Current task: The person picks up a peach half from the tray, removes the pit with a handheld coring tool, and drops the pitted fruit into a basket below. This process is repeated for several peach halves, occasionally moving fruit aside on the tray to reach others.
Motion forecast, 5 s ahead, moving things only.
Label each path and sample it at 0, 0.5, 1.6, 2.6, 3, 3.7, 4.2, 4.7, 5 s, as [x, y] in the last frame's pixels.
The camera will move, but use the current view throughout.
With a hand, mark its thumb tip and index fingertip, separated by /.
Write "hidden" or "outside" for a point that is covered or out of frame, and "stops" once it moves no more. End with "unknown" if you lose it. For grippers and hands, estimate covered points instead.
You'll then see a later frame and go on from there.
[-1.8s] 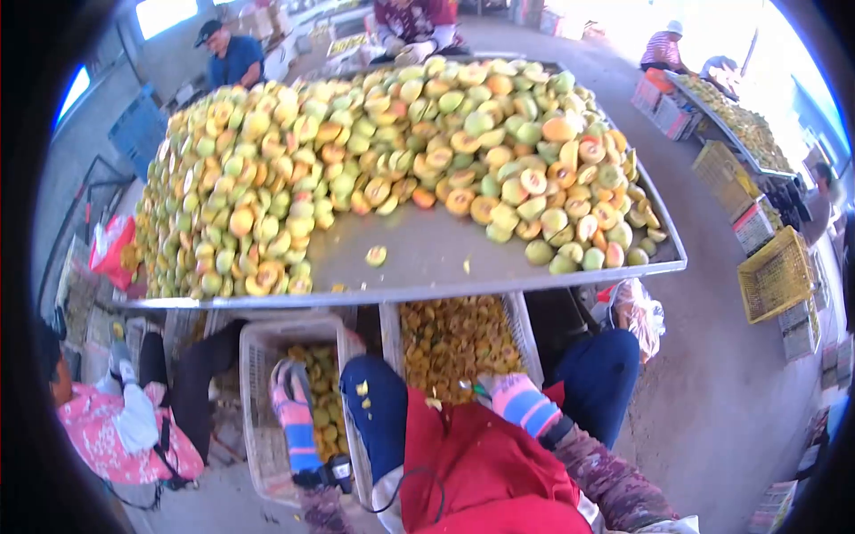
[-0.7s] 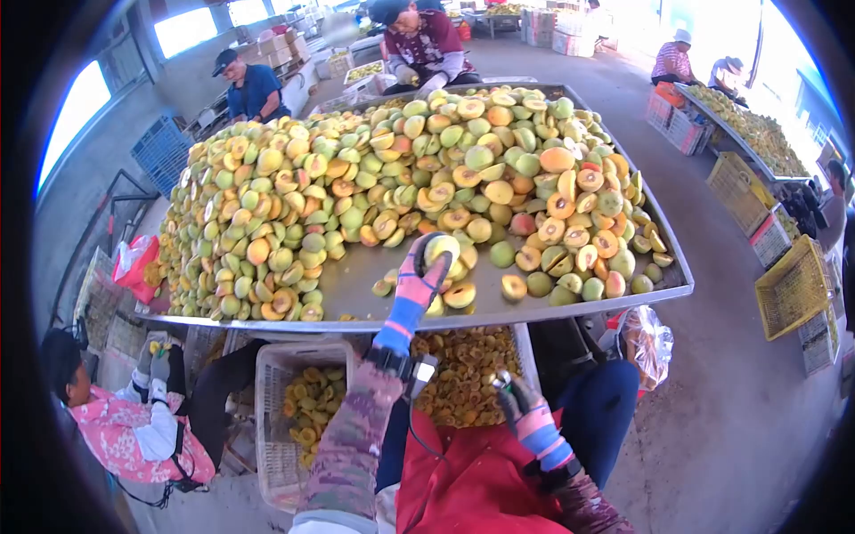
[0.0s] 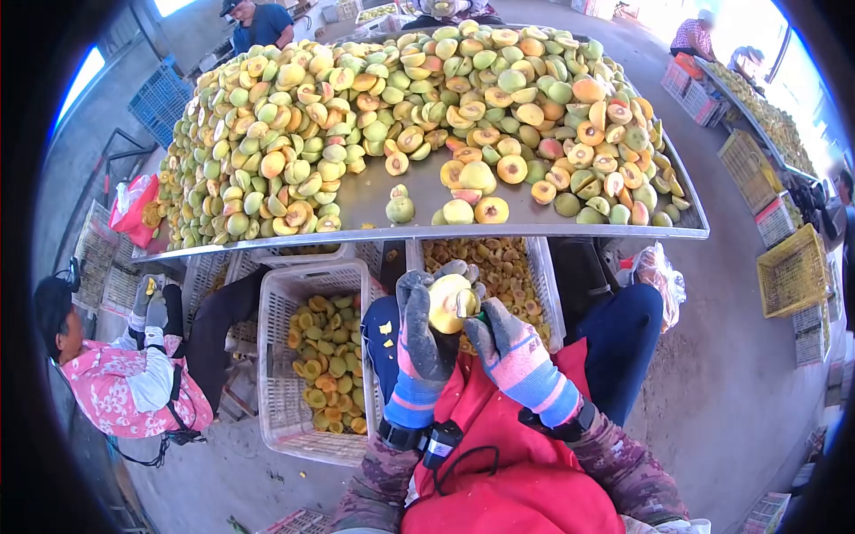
green-handled metal coring tool: [470, 307] [466, 318] [473, 346] [477, 309] [494, 310] [458, 279] [461, 305] [461, 316] [464, 320]
yellow-green peach half: [449, 303] [457, 310] [462, 294] [329, 323] hidden hidden hidden hidden hidden
green-skinned peach half: [399, 210] [399, 210] [399, 210] [399, 210] [403, 199] [443, 272] [446, 292] [449, 303] [451, 305]
left hand: [414, 288]/[439, 271] [416, 288]/[451, 291] [426, 256]/[453, 268] [321, 313]/[316, 303] [418, 199]/[397, 186] [410, 250]/[443, 247] [403, 253]/[447, 265] [422, 266]/[448, 276] [446, 268]/[466, 296]
right hand: [474, 327]/[480, 314] [463, 337]/[471, 309] [481, 361]/[472, 361] [480, 325]/[483, 307] [501, 326]/[505, 315] [460, 296]/[476, 288] [461, 327]/[463, 305] [455, 346]/[458, 331] [459, 348]/[453, 346]

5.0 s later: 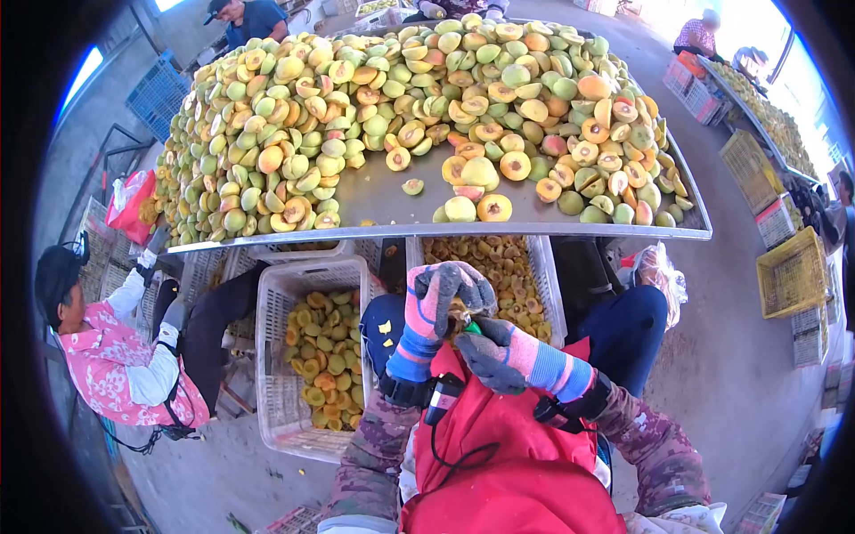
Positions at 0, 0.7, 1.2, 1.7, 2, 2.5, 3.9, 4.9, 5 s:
green-handled metal coring tool: [468, 322] [523, 315] [454, 316] [516, 312] [514, 300] [485, 279] [476, 315] [475, 345] [474, 337]
green-skinned peach half: [456, 308] [431, 278] [446, 289] hidden hidden hidden hidden hidden hidden
pale yellow peach half: [460, 210] [460, 210] [460, 210] [460, 210] [466, 205] [416, 237] [461, 302] [473, 328] [474, 321]
left hand: [450, 271]/[471, 299] [379, 240]/[426, 250] [389, 265]/[442, 276] [340, 277]/[323, 266] [478, 206]/[457, 180] [373, 220]/[400, 209] [433, 280]/[465, 270] [480, 316]/[491, 297] [481, 306]/[487, 279]
right hand: [462, 351]/[456, 348] [526, 321]/[531, 314] [459, 337]/[466, 317] [520, 327]/[528, 318] [524, 318]/[526, 308] [490, 308]/[486, 294] [472, 331]/[471, 325] [471, 367]/[466, 377] [466, 363]/[464, 367]

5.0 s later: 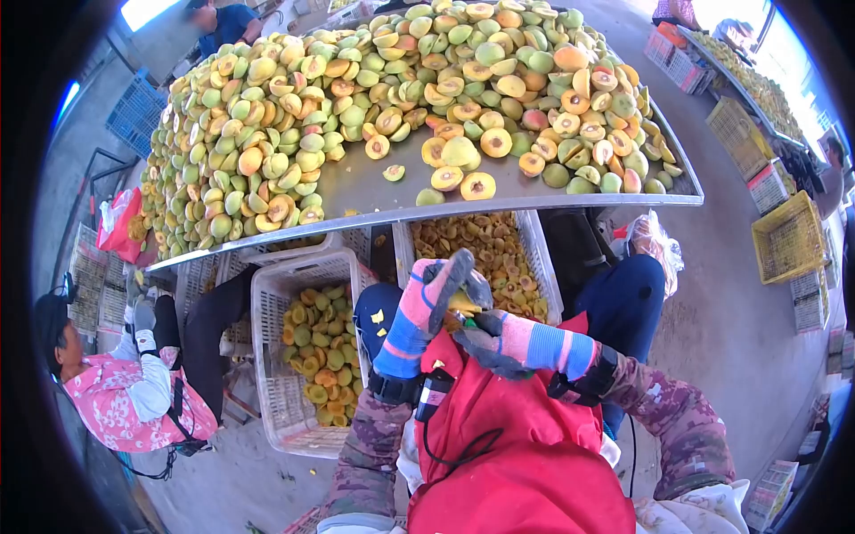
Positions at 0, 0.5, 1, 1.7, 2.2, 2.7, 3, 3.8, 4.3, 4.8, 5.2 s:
green-handled metal coring tool: [464, 318] [484, 312] [461, 270] [494, 289] [523, 259] [486, 259] [476, 282] [483, 299] [490, 320] [490, 310] [499, 301]
pale yellow peach half: [462, 302] [427, 291] [438, 283] hidden hidden hidden hidden hidden hidden hidden hidden
green-skinned peach half: [429, 198] [429, 198] [429, 198] [429, 198] [410, 167] [463, 252] [460, 271] [464, 289] [477, 305] [479, 296] [441, 262]
left hand: [468, 285]/[471, 257] [386, 267]/[418, 260] [445, 287]/[423, 252] [350, 255]/[333, 236] [399, 154]/[409, 148] [439, 234]/[464, 224] [414, 243]/[459, 244] [421, 238]/[477, 245] [471, 267]/[482, 304] [444, 239]/[474, 269] [409, 240]/[436, 229]
right hand: [457, 345]/[456, 350] [488, 326]/[486, 349] [469, 288]/[473, 269] [490, 292]/[498, 283] [529, 270]/[521, 276] [489, 284]/[485, 269] [474, 298]/[483, 278] [484, 314]/[479, 310] [488, 325]/[494, 355] [486, 329]/[479, 338] [501, 315]/[507, 303]

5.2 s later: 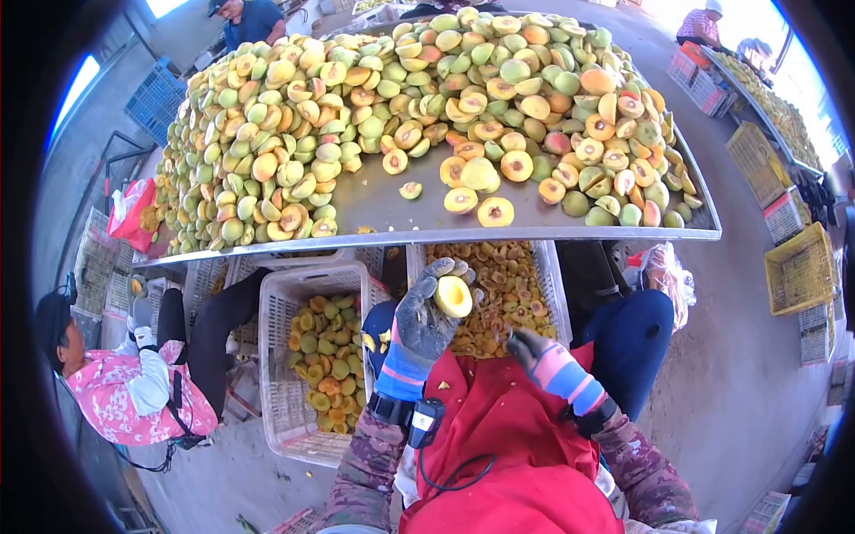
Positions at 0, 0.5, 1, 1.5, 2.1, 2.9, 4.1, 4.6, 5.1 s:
green-handled metal coring tool: [509, 334] [470, 334] [518, 325] [557, 340] [518, 300] [483, 337] [519, 330] [476, 304] [508, 317]
green-skinned peach half: [453, 296] [466, 318] [334, 330] hidden hidden hidden hidden hidden hidden
yellow peach half with red pit: [496, 214] [496, 214] [496, 214] [511, 212] [504, 292] [490, 314] [452, 326] [454, 340] hidden
left hand: [422, 273]/[451, 263] [424, 283]/[463, 277] [340, 320]/[325, 308] [521, 216]/[500, 189] [464, 273]/[499, 265] [460, 289]/[486, 297] [457, 327]/[442, 299] [456, 349]/[438, 313] [378, 240]/[367, 221]
right hand: [510, 348]/[516, 335] [475, 350]/[487, 336] [519, 341]/[526, 334] [555, 354]/[560, 339] [518, 319]/[529, 313] [480, 359]/[468, 339] [518, 340]/[525, 332] [486, 321]/[493, 313] [505, 321]/[512, 316]

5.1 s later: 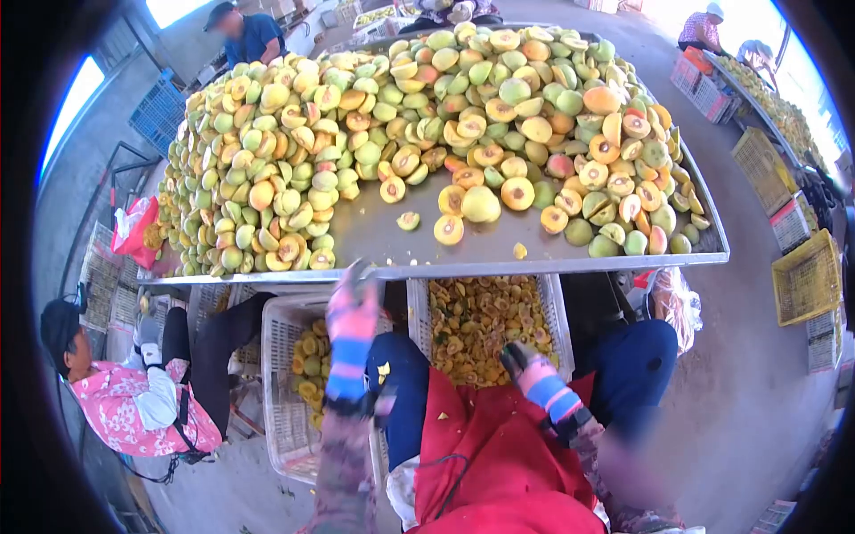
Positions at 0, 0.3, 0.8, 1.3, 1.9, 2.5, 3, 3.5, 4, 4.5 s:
green-handled metal coring tool: [508, 352] [540, 355] [489, 353] [505, 364] [504, 384] [489, 383] [493, 392] [498, 377] [501, 400] [470, 392]
red-blushed peach half: [449, 230] [462, 229] [473, 342] [479, 371] [483, 394] [471, 386] [481, 396] [468, 385] stops
left hand: [372, 280]/[361, 260] [469, 226]/[451, 206] [482, 336]/[463, 309] [452, 354]/[482, 333] [490, 401]/[491, 378] [455, 366]/[477, 347] [475, 383]/[486, 371] [419, 345]/[460, 355] [475, 422]/[486, 415] [421, 345]/[470, 370]
right hand: [504, 357]/[511, 351] [541, 374]/[543, 366] [496, 370]/[505, 358] [511, 387]/[497, 386] [507, 401]/[488, 413] [499, 396]/[498, 378] [484, 410]/[493, 394] [499, 393]/[493, 394] [513, 402]/[489, 435] [463, 411]/[465, 407]

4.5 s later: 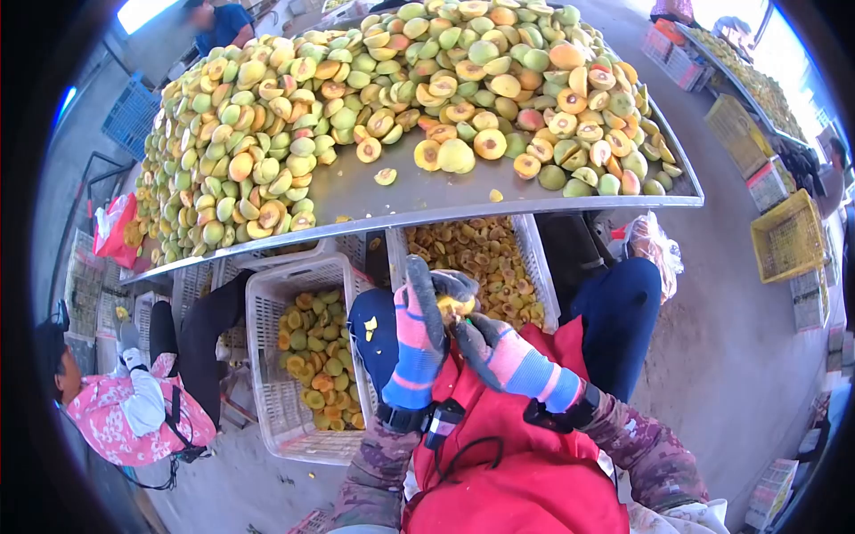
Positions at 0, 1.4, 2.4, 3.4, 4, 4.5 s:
green-handled metal coring tool: [458, 316] [472, 310] [490, 303] [419, 314] [485, 291] [491, 251]
red-blushed peach half: [453, 306] [413, 300] [417, 279] [411, 278] hidden hidden
orange-yellow peach half: [427, 155] [427, 155] [427, 155] [427, 155] [427, 155] [411, 181]
left hand: [406, 263]/[456, 293] [350, 274]/[404, 270] [346, 276]/[413, 246] [387, 273]/[406, 258] [394, 165]/[380, 143] [404, 179]/[396, 170]
right hand: [454, 335]/[455, 335] [469, 336]/[473, 314] [489, 326]/[487, 320] [426, 331]/[429, 311] [492, 302]/[496, 293] [502, 264]/[503, 258]

